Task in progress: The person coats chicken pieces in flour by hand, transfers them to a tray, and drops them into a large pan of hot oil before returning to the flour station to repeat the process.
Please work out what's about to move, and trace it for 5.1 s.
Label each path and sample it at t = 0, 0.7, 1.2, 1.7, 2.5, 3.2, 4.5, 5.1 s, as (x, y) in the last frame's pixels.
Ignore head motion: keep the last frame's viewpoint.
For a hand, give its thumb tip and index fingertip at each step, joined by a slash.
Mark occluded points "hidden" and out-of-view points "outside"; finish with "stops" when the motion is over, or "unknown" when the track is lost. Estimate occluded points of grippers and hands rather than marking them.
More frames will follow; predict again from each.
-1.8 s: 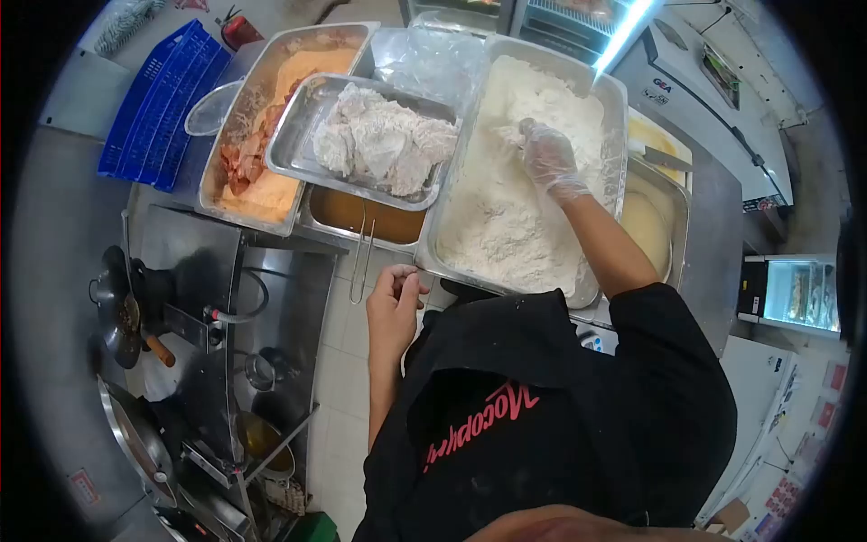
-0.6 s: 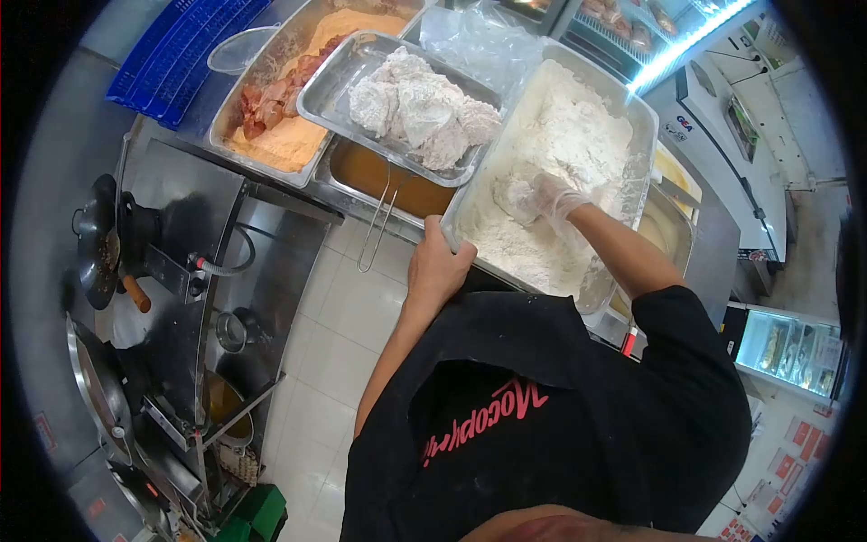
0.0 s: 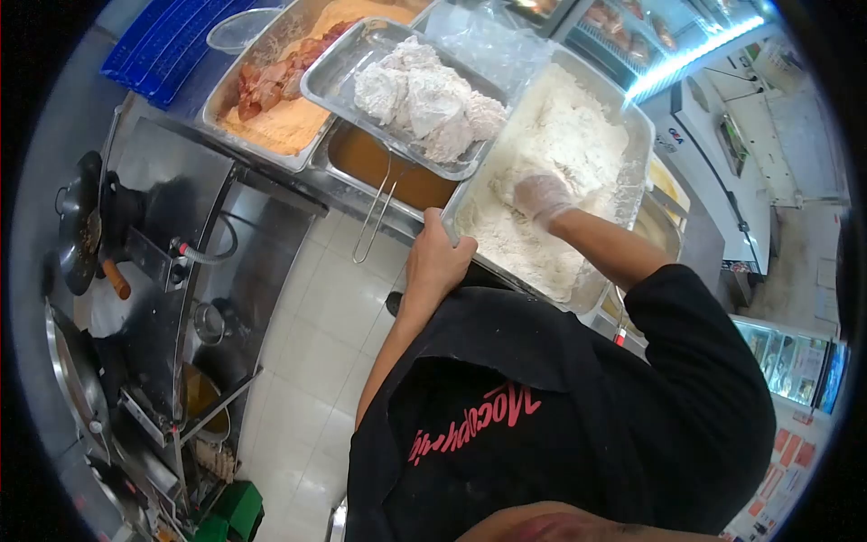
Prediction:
flour-coated chicken piece: (518, 192) (580, 217) (575, 191) (391, 49) (423, 65) stops
flour-coated chicken piece: hidden hidden hidden hidden hidden (582, 122) (587, 199) (449, 53)
right hand: (521, 194)/(528, 193) (594, 226)/(599, 225) (581, 193)/(590, 180) (403, 47)/(420, 41) (586, 113)/(587, 114) (577, 124)/(573, 127) (605, 201)/(609, 194) (469, 33)/(473, 34)

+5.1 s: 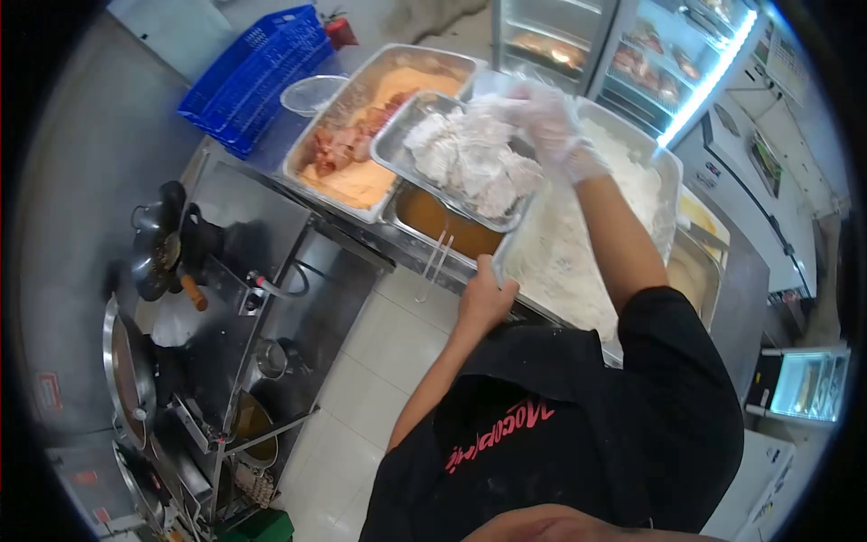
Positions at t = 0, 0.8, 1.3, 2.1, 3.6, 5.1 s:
flour-coated chicken piece: (485, 122) (434, 140) stops
flour-coated chicken piece: hidden hidden (590, 174) (550, 245) (595, 249) (485, 195)
right hand: (496, 105)/(501, 105) (605, 160)/(607, 160) (587, 174)/(588, 168) (543, 225)/(548, 224) (611, 252)/(612, 246) (583, 178)/(584, 177)

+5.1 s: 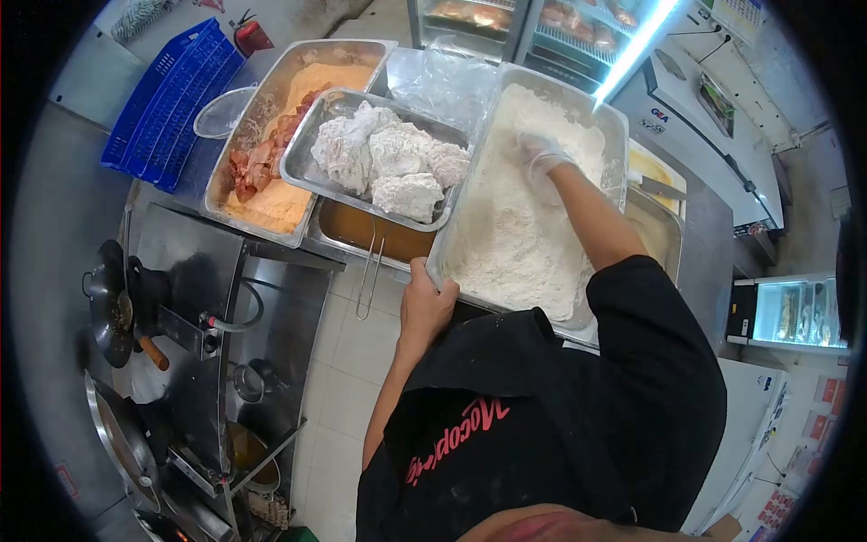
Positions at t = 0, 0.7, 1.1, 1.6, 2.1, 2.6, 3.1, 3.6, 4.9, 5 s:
flour-coated chicken piece: hidden (509, 196) (508, 202) (496, 224) (572, 205) (575, 216) (455, 156) (427, 126) stops
right hand: (518, 148)/(519, 146) (525, 198)/(528, 191) (536, 171)/(538, 162) (513, 221)/(515, 218) (590, 220)/(597, 213) (593, 215)/(591, 209) (481, 126)/(490, 108) (470, 110)/(473, 107) (493, 192)/(499, 191) (488, 199)/(493, 190)

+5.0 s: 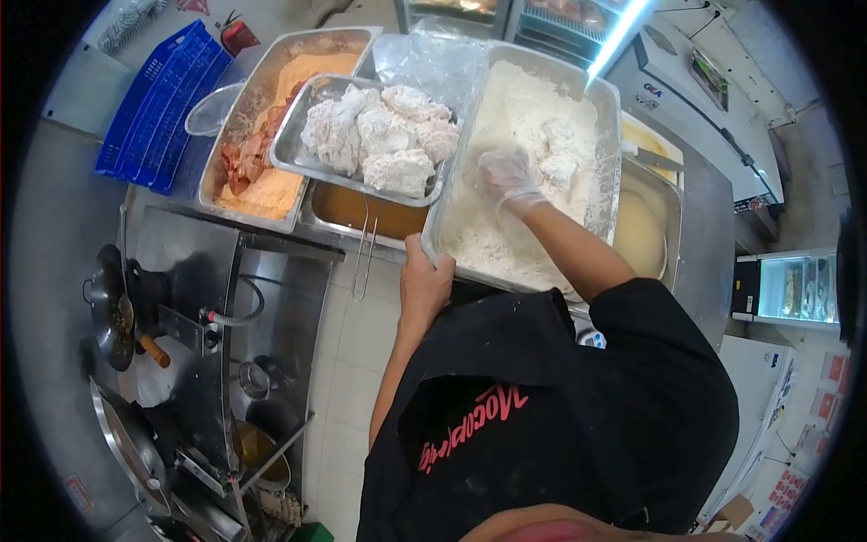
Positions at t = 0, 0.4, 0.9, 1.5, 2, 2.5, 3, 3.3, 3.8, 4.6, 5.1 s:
flour-coated chicken piece: (488, 173) (562, 149) (568, 176) (447, 77) (335, 88) stops
flour-coated chicken piece: (557, 168) (557, 168) (557, 168) (557, 168) (557, 168) (557, 168) (524, 138) (517, 132) (561, 154) (568, 184) (564, 157)
right hand: (482, 174)/(486, 166) (555, 157)/(560, 143) (583, 180)/(592, 165) (435, 82)/(452, 72) (366, 63)/(378, 46) (560, 104)/(562, 108) (525, 136)/(529, 134) (513, 133)/(523, 125) (567, 142)/(577, 136) (585, 167)/(592, 157) (561, 148)/(566, 130)

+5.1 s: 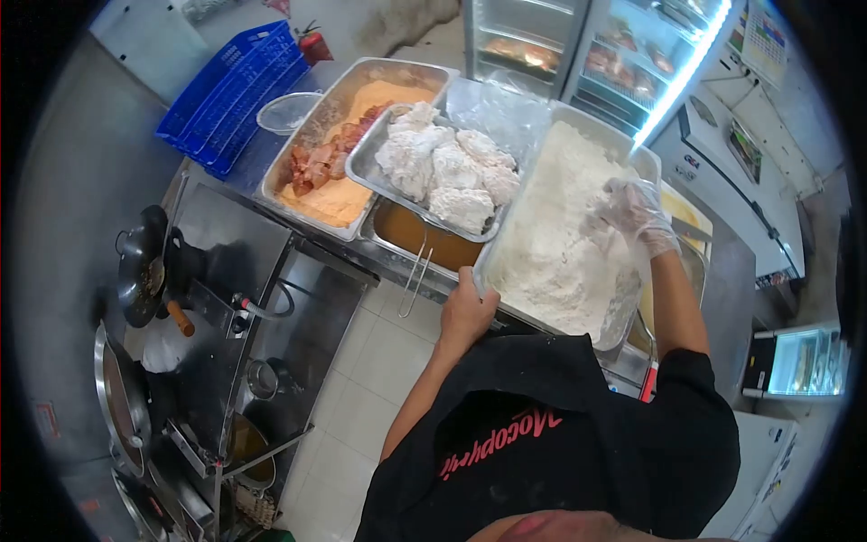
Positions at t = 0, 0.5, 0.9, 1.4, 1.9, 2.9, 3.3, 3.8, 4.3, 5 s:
flour-coated chicken piece: (607, 217) (371, 138) (373, 152) stops
flour-coated chicken piece: hidden hidden hidden hidden hidden hidden (578, 197) (576, 206) (574, 224) (576, 216)
left hand: (490, 286)/(472, 274) (490, 289)/(468, 281) (491, 289)/(465, 283) (584, 288)/(565, 277) (570, 294)/(561, 290) (497, 292)/(465, 273) stops
right hand: (606, 208)/(612, 192) (363, 136)/(378, 127) (451, 88)/(447, 100) (577, 189)/(538, 192) (570, 199)/(554, 201) (583, 241)/(583, 234) (577, 202)/(578, 195) (580, 209)/(585, 204) (566, 194)/(569, 203) (570, 221)/(566, 216)

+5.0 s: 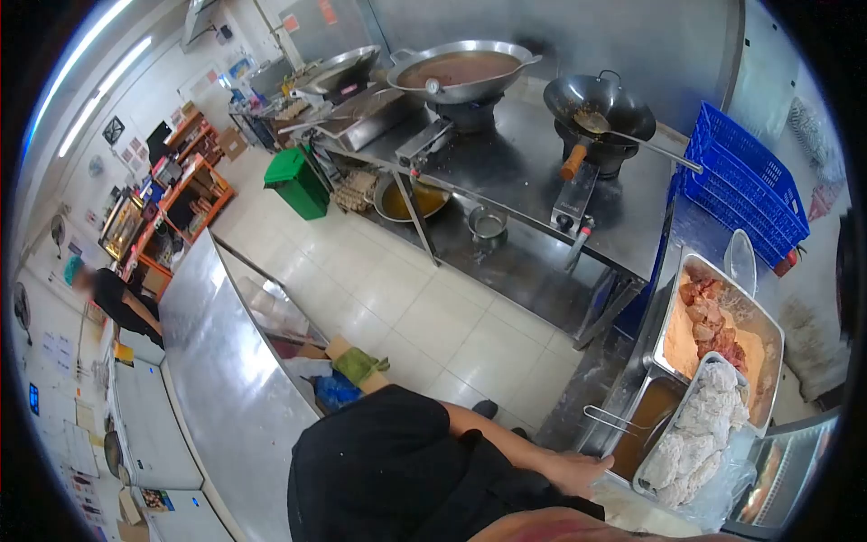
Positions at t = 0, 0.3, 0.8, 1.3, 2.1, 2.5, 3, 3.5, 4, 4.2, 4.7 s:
flour-coated chicken piece: outside outside outside outside outside outside outside (706, 475) stops
flour-coated chicken piece: (604, 535) (604, 535) (604, 535) (604, 535) (604, 535) (604, 535) (604, 535) (604, 535) (604, 535) (608, 525) outside
right hand: outside/(614, 540) outside (628, 456)/(641, 453) (700, 378)/(710, 373) outside outside outside (704, 498)/(700, 499) (626, 538)/outside (609, 522)/(604, 528) outside

